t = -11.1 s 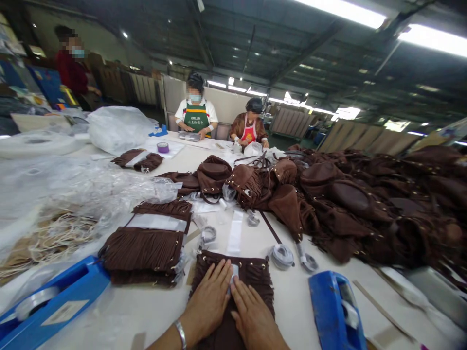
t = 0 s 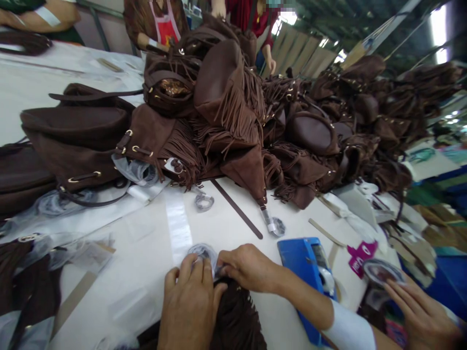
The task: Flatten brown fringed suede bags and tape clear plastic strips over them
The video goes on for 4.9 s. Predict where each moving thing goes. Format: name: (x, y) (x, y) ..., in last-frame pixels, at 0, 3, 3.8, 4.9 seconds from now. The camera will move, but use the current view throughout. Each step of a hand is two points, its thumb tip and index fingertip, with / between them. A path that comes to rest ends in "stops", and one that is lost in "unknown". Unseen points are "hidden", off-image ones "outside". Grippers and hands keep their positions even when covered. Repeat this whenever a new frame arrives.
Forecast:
brown fringed suede bag: (219, 326) (210, 347) outside outside
right hand: (227, 271)/(221, 269) (206, 340)/(201, 316) outside/(206, 333) outside

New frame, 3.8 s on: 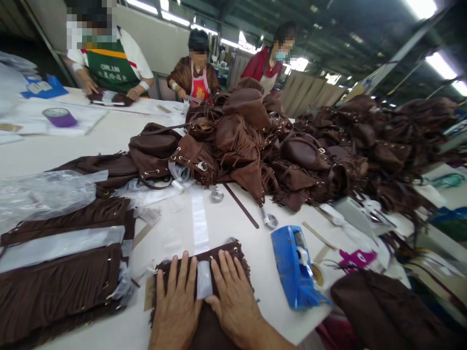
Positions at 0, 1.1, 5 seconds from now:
left hand: (199, 289)/(197, 261) (204, 298)/(206, 279) (204, 300)/(204, 275)
right hand: (210, 292)/(212, 260) (210, 289)/(206, 262) (217, 191)/(220, 192)

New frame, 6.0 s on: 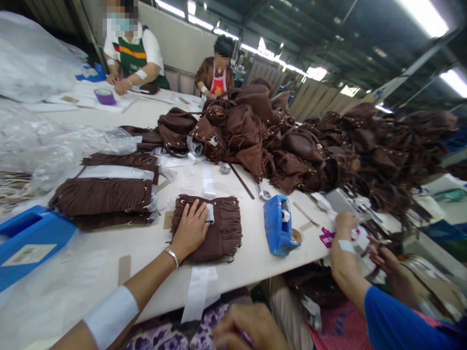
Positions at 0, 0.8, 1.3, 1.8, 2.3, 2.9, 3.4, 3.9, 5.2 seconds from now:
right hand: (219, 312)/(216, 295) (217, 291)/(211, 282) (201, 307)/(201, 303) (205, 325)/(199, 321) (299, 242)/(295, 229) (312, 242)/(301, 234) (335, 254)/(337, 267) (355, 265)/(334, 269) (204, 300)/(211, 284)

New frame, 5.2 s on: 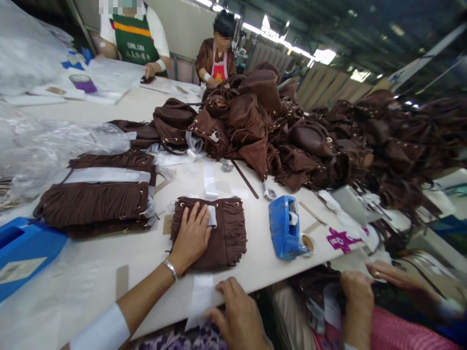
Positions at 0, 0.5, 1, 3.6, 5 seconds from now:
long clear plastic strip: (202, 297) (188, 314) (201, 295) (201, 318) (211, 251)
right hand: (208, 314)/(215, 296) (195, 316)/(184, 326) (174, 336)/(171, 348) outside/(240, 324) (215, 228)/(212, 229)

